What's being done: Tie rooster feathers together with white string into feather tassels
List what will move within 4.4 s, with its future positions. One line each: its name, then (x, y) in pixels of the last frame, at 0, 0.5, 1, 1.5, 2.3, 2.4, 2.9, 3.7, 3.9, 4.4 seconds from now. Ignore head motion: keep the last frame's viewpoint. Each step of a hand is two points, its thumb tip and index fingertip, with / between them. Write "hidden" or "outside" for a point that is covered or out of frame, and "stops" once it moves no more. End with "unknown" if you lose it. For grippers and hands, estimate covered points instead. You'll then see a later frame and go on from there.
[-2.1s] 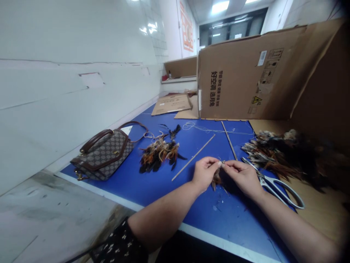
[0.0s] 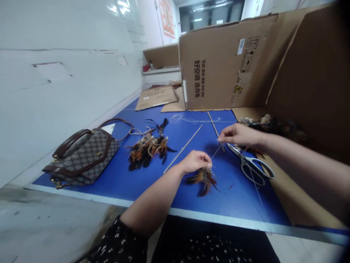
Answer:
small bundle of brown rooster feathers: (205, 178) (207, 176) (208, 174) (209, 175) (213, 176) (210, 176) (211, 174) (210, 176) stops
white tying string: (215, 153) (207, 144) (211, 147) stops
left hand: (214, 167)/(211, 164) (213, 164)/(210, 160) (214, 161)/(209, 159) (215, 163)/(209, 161) (217, 163)/(213, 163) stops
right hand: (217, 142)/(221, 142) (214, 101)/(220, 96) (215, 162)/(213, 165) (219, 166)/(215, 166) (218, 159)/(216, 158) (218, 159)/(217, 159) (218, 158)/(219, 156) (220, 153)/(222, 153) (219, 157)/(222, 158) (221, 165)/(214, 156)

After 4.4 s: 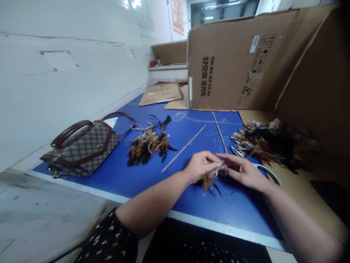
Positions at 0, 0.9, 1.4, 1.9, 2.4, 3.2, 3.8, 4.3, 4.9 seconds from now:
small bundle of brown rooster feathers: (209, 178) (211, 177) (212, 177) (215, 179) (217, 178) (214, 179) (209, 174) (210, 173) (207, 170)
left hand: (222, 164)/(216, 162) (220, 162)/(214, 162) (219, 161)/(217, 163) (219, 163)/(218, 165) (219, 163)/(216, 165) (219, 162)/(218, 164) (220, 160)/(214, 159) (217, 155)/(212, 156) (217, 156)/(212, 156)
right hand: (224, 169)/(217, 159) (218, 159)/(222, 161) (221, 160)/(220, 160) (222, 160)/(222, 162) (222, 161)/(220, 161) (222, 160)/(220, 161) (222, 162)/(222, 163) (223, 162)/(224, 162) (220, 161)/(221, 164)

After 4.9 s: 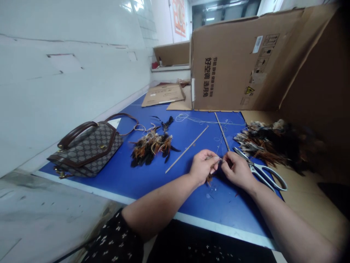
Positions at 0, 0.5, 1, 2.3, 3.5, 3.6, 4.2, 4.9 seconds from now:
white tying string: (219, 150) (220, 151) (221, 157) (222, 160) (222, 160) (222, 160) (220, 156) (219, 154)
right hand: (223, 163)/(225, 166) (224, 164)/(223, 164) (224, 164)/(226, 165) (227, 167)/(227, 167) (229, 160)/(229, 163) (229, 160)/(230, 164) (221, 166)/(218, 163) (221, 166)/(216, 167)

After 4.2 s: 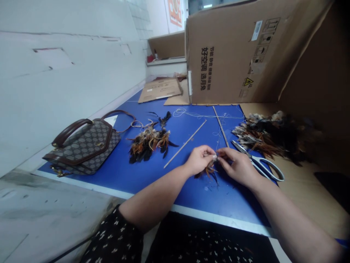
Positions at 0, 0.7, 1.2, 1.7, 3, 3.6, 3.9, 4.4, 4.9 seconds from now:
small bundle of brown rooster feathers: (209, 168) (210, 164) (214, 164) (212, 159) (211, 158) (211, 157) (211, 158) (212, 156) (210, 155)
right hand: (219, 158)/(216, 155) (219, 159)/(214, 159) (221, 154)/(220, 154) (223, 152)/(221, 153) (223, 153)/(220, 154) (223, 153)/(221, 152) (223, 154)/(220, 153) (225, 152)/(222, 151) (226, 153)/(223, 150)

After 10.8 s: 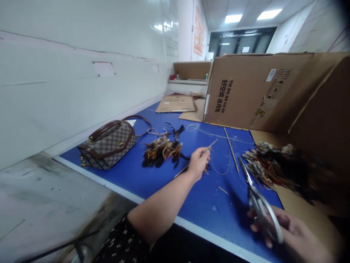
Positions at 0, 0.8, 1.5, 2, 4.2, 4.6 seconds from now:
small bundle of brown rooster feathers: (205, 161) (212, 163) (217, 171) (219, 173) (216, 171) (219, 175)
white tying string: (220, 172) (226, 171) (231, 165) (231, 165) (231, 173) (234, 164)
large silver scissors: (256, 199) (232, 191) (231, 191) (234, 192) hidden (291, 216)
left hand: (211, 151)/(210, 150) (218, 157)/(215, 158) (223, 162)/(221, 164) (224, 165)/(222, 166) (219, 158)/(218, 159) (223, 160)/(222, 161)
right hand: (262, 221)/(255, 216) (239, 198)/(223, 201) (237, 194)/(221, 198) (243, 194)/(223, 202) unknown

